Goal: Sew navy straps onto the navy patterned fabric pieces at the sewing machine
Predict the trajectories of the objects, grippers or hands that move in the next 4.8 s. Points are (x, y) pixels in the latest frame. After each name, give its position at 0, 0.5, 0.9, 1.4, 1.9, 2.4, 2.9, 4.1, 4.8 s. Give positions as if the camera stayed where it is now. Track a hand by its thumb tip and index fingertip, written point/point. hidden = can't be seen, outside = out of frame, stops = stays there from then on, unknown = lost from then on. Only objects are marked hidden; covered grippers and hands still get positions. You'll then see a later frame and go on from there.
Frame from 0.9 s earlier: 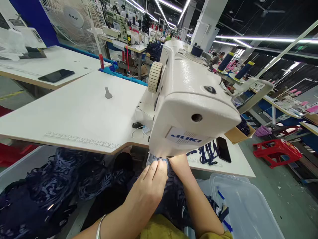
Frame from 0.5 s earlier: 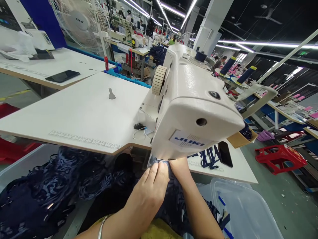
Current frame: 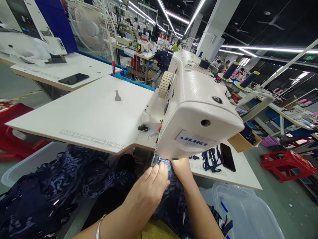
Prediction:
navy patterned fabric piece: (171, 198) (173, 200) (175, 199) (174, 199) (168, 192) (158, 189) (150, 198) hidden hidden
left hand: (168, 180)/(169, 166) (168, 179)/(170, 168) (169, 177)/(171, 165) (170, 178)/(170, 166) (160, 180)/(160, 165) (116, 180)/(114, 183) (101, 159)/(103, 151) (157, 203)/(161, 199) unknown
right hand: (168, 150)/(165, 142) (171, 152)/(167, 153) (171, 150)/(165, 144) (170, 148)/(165, 142) (168, 148)/(166, 138) (171, 149)/(166, 145) (248, 169)/(243, 171) unknown

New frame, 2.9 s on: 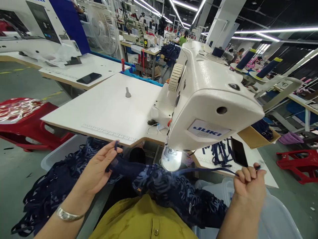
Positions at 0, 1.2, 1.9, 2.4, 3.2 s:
navy patterned fabric piece: (161, 186) hidden hidden (171, 204) (187, 191)
navy strap: (211, 170) hidden hidden (174, 177) (182, 177)
left hand: (117, 149)/(118, 143) (168, 191)/(171, 188) unknown

